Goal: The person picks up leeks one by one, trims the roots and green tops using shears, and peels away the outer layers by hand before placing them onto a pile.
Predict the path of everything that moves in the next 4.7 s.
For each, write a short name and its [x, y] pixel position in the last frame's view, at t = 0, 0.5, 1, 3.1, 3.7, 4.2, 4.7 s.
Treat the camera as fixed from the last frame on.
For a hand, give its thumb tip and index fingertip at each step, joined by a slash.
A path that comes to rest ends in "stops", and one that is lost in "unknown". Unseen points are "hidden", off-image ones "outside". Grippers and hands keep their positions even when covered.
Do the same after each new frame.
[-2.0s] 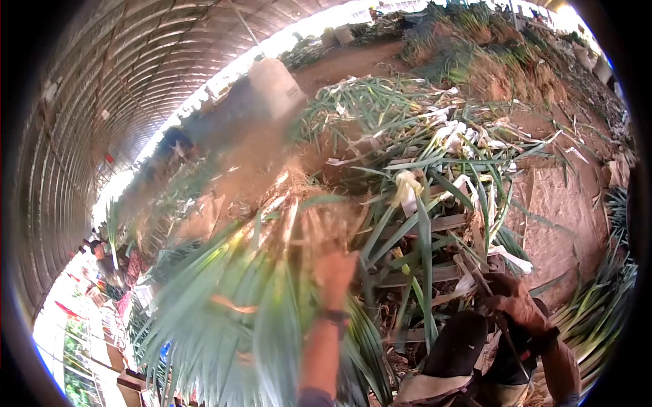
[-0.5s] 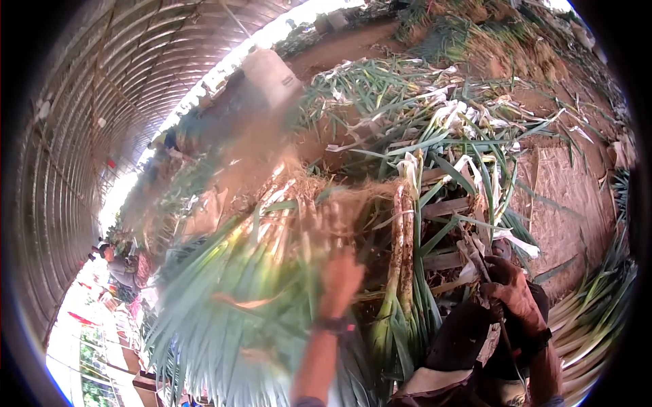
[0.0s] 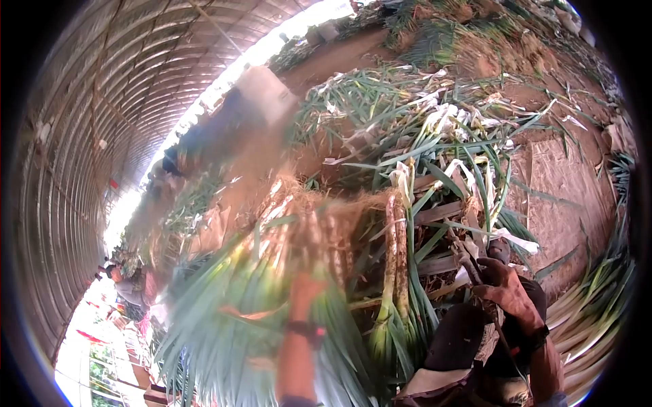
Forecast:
metal trimming tool with hose: [473, 271] [474, 274] [477, 279] hidden [474, 270] [484, 266] [490, 278]
left hand: [330, 284]/[309, 271] [374, 291]/[364, 263] [393, 303]/[395, 306] unknown
right hand: [480, 294]/[479, 263] [479, 295]/[474, 278] [478, 299]/[480, 270] unknown

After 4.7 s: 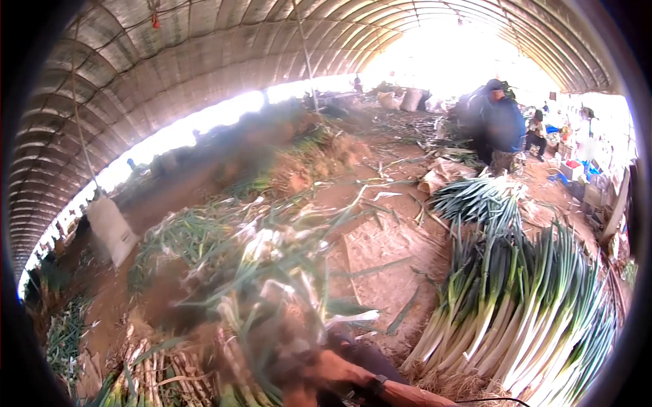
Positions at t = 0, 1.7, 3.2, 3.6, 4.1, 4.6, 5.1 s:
metal trimming tool with hose: [297, 356] hidden [307, 392] [305, 392] [308, 397] [315, 405] [294, 383]
slender leek: hidden hidden [263, 379] [270, 385] [275, 375] stops
left hand: [311, 384]/[303, 373] [268, 404]/[264, 397] outside/[274, 401] outside/[281, 406] [294, 394]/[281, 391] [296, 395]/[285, 393] [293, 390]/[287, 389]
right hand: [315, 372]/[292, 358] [311, 381]/[304, 364] outside/[309, 388] outside/[308, 385] outside/[315, 394] outside/[330, 402] [305, 397]/[309, 379]

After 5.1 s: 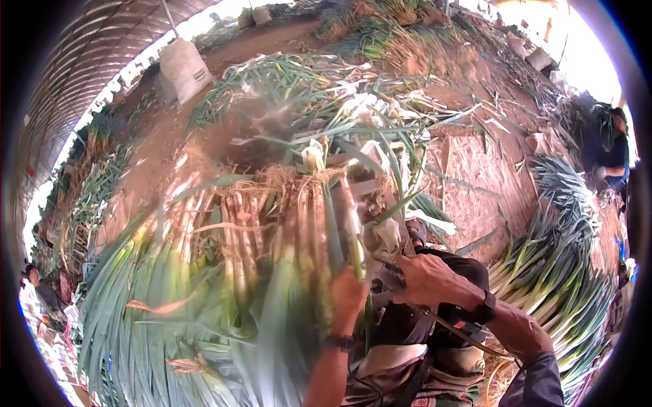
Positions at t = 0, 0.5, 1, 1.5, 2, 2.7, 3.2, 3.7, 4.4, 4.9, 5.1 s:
metal trimming tool with hose: [389, 275] [373, 241] [361, 219] [370, 219] [438, 278] [389, 306] [373, 327] [365, 309] [354, 264] [348, 249] [376, 286]
slender leek: [357, 249] [353, 246] [357, 242] [360, 241] [372, 241] [377, 259] [352, 257] stops
left hand: [365, 279]/[357, 274] [366, 281]/[354, 275] [362, 279]/[351, 277] [358, 279]/[348, 274] [365, 277]/[357, 272] [377, 310]/[379, 300] [330, 307]/[316, 298] [334, 306]/[321, 298] [340, 290]/[318, 276] [327, 299]/[315, 286] [325, 299]/[316, 286]
right hand: [397, 298]/[408, 275] [380, 264]/[390, 243] [372, 235]/[377, 228] [379, 241]/[387, 228] [443, 308]/[439, 272] [401, 330]/[399, 299] [385, 353]/[390, 325] [376, 337]/[382, 310] [364, 290]/[370, 265] [355, 276]/[368, 256] [381, 312]/[388, 290]

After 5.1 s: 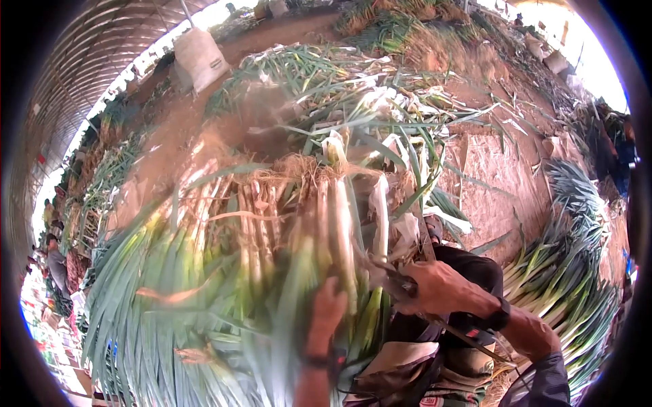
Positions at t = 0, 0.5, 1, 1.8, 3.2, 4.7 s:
metal trimming tool with hose: [397, 281] [407, 319] [383, 269] [403, 284] [390, 301] [359, 319]
leek with roots: [345, 254] [348, 258] [348, 250] [349, 243] [391, 248] [391, 248]
thick white leek: hidden hidden hidden [324, 242] [306, 240] [305, 249]
left hand: [341, 292]/[333, 279] [336, 292]/[332, 280] [347, 290]/[343, 277] [361, 285]/[342, 277] [309, 266]/[295, 257] [294, 278]/[290, 275]
right hand: [401, 308]/[409, 286] [413, 346]/[426, 322] [392, 297]/[401, 270] [410, 312]/[419, 287] [400, 328]/[402, 294] [367, 346]/[374, 319]

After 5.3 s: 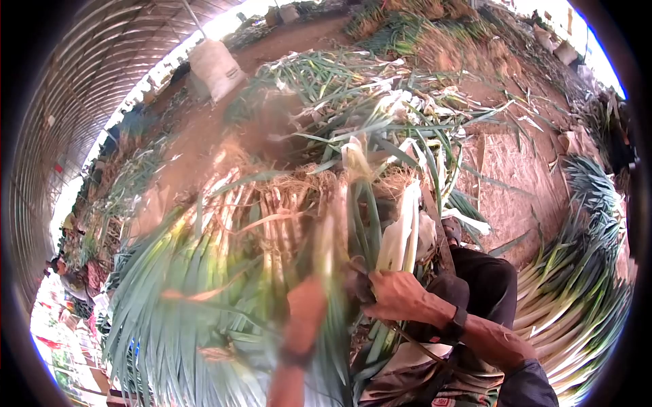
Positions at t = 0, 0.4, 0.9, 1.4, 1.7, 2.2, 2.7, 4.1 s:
metal trimming tool with hose: [360, 283] [351, 261] [345, 242] [374, 286] [381, 303] [382, 316] [389, 339] [345, 272]
thick white leek: [325, 254] [324, 248] [323, 247] [321, 244] [315, 243] [296, 247] [299, 256] [305, 259]
left hand: [317, 288]/[314, 286] [336, 286]/[323, 281] [344, 277]/[320, 277] [332, 279]/[314, 278] [317, 291]/[303, 286] [300, 311]/[289, 299] [301, 309]/[291, 300] [311, 312]/[300, 304]
right hand: [367, 310]/[376, 284] [354, 288]/[363, 262] [347, 263]/[359, 251] [381, 316]/[372, 282] [388, 334]/[380, 298] [394, 330]/[366, 303] [404, 356]/[380, 324] [355, 293]/[360, 270]

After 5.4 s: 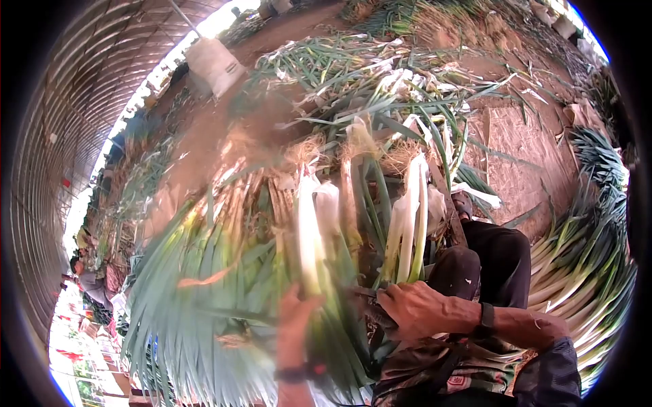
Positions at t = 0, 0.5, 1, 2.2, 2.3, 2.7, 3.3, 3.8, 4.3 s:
metal trimming tool with hose: [375, 307] [375, 300] [413, 273] [385, 322] [383, 316] [372, 290] [367, 249] [370, 251] [367, 243]
thick white leek: [308, 249] [308, 248] [363, 251] stops
leek with loose skin: [325, 254] [327, 253] [335, 245] [329, 249] [330, 249] [328, 251] [330, 245] stops
left hand: [317, 297]/[308, 285] [319, 297]/[305, 289] [372, 297]/[360, 290] [323, 288]/[318, 280] [322, 287]/[317, 279] [324, 285]/[323, 283] [343, 292]/[336, 286] stops
right hand: [394, 332]/[387, 298] [393, 325]/[390, 290] [423, 303]/[424, 266] [401, 348]/[395, 314] [400, 341]/[396, 309] [385, 318]/[390, 287] [377, 278]/[383, 250] [374, 277]/[383, 250] [372, 267]/[381, 244]

